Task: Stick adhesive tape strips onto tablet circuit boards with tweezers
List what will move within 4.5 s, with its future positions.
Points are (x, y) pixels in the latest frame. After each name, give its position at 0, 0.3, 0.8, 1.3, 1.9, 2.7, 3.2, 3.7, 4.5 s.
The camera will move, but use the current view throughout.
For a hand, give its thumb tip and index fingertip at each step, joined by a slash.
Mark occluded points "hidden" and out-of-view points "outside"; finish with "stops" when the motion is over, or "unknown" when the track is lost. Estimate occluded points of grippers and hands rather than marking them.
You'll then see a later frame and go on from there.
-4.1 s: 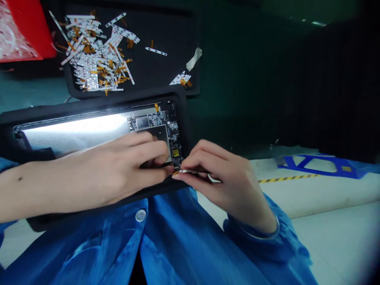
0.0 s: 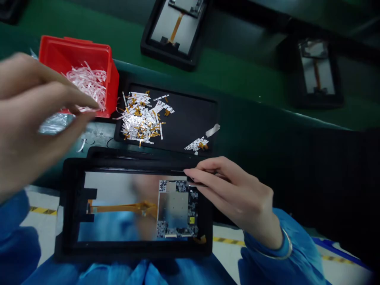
metal tweezers: (199, 182) (192, 186) (212, 193) (256, 157) (241, 158) (244, 156) (243, 157) (278, 188) (200, 198)
right hand: (199, 176)/(185, 172) (195, 179)/(182, 178) (203, 181)/(184, 178) (251, 143)/(230, 164) (218, 158)/(224, 164) (211, 164)/(219, 167) (211, 165)/(219, 167) (218, 183)/(206, 184) (209, 191)/(191, 172)

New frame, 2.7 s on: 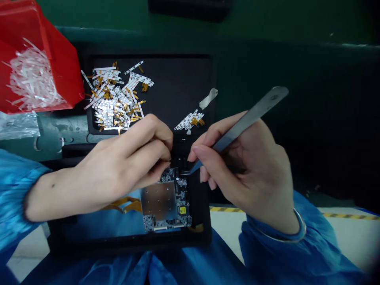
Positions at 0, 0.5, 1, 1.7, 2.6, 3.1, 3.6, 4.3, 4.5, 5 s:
metal tweezers: (239, 129) (236, 130) (292, 171) (188, 187) (186, 187) (284, 132) (206, 128) (213, 131) (211, 132) (215, 132)
left hand: (164, 160)/(163, 163) (165, 160)/(162, 165) (162, 167)/(162, 166) (159, 162)/(163, 167) (163, 177)/(162, 167) (135, 168)/(153, 159) (138, 181)/(159, 165) (137, 184)/(151, 180) (129, 204)/(157, 187) (136, 199)/(160, 182)
right hand: (194, 147)/(205, 148) (194, 148)/(205, 150) (204, 171)/(190, 173) (198, 179)/(178, 158) (196, 182)/(176, 161) (219, 143)/(237, 140) (169, 149)/(204, 129) (176, 148)/(209, 133) (173, 150)/(210, 135) (178, 147)/(214, 137)

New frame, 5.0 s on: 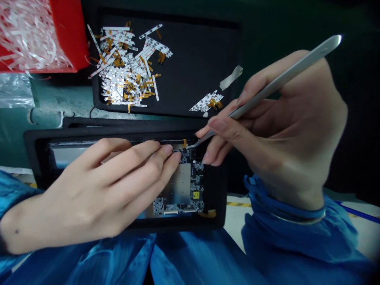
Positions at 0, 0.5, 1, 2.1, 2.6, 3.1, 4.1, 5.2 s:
metal tweezers: (264, 93) (269, 89) (265, 89) (344, 196) (215, 246) (219, 250) (197, 238) (195, 230)
left hand: (147, 179)/(176, 161) (148, 178)/(178, 164) (150, 175)/(177, 156) (139, 168)/(180, 162) (194, 201)/(187, 188) (196, 194)/(184, 197) (180, 232)/(180, 211) (172, 217)/(184, 226)

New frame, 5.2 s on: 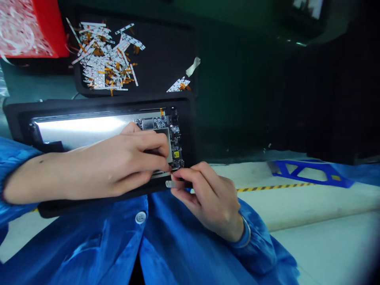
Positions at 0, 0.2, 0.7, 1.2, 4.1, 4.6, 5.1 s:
metal tweezers: (179, 184) (178, 184) (219, 173) (190, 189) (258, 155) (216, 144) (220, 150)
left hand: (157, 167)/(169, 180) (159, 171)/(161, 182) unknown
right hand: (178, 176)/(175, 178) (178, 175)/(175, 179) (193, 176)/(201, 171) (187, 180)/(183, 180) (222, 161)/(233, 155) (193, 157)/(216, 142) (202, 153)/(220, 152)

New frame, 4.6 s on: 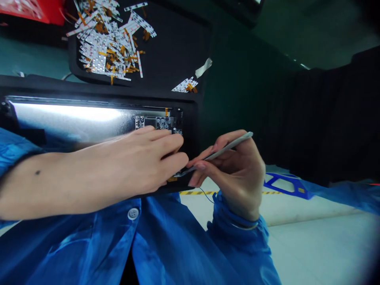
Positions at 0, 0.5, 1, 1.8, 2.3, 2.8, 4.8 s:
metal tweezers: (217, 154) (220, 160) (199, 179) (169, 206) (166, 211) (176, 206) (234, 153)
left hand: (160, 166)/(165, 175) (164, 168)/(163, 175) (159, 169)/(171, 171) (160, 175)/(142, 185) (160, 172)/(151, 179) (162, 163)/(158, 177) unknown
right hand: (191, 163)/(217, 152) (201, 161)/(220, 163) (214, 201)/(207, 188) (174, 183)/(172, 184) (174, 184)/(169, 182) (177, 184)/(175, 183) (210, 162)/(211, 164)

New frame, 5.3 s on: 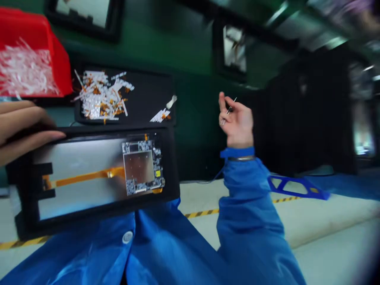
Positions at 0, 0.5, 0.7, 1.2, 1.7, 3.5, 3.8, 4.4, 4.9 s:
metal tweezers: (229, 110) (239, 53) (244, 43) (201, 91) hidden (153, 136) (151, 141) (152, 141) (177, 95)
open tablet in black holder: (132, 114) (174, 42) (198, 1) outside stops
open tablet in black holder: (233, 49) (237, 29) (234, 23) outside (94, 174) stops
right hand: (226, 103)/(229, 98) (245, 31)/(235, 38) (250, 17)/(238, 27) (198, 37)/(202, 70) (122, 112)/(125, 106) (152, 126)/(143, 132) (149, 129)/(140, 133) (150, 133)/(138, 135) (163, 102)/(153, 103)

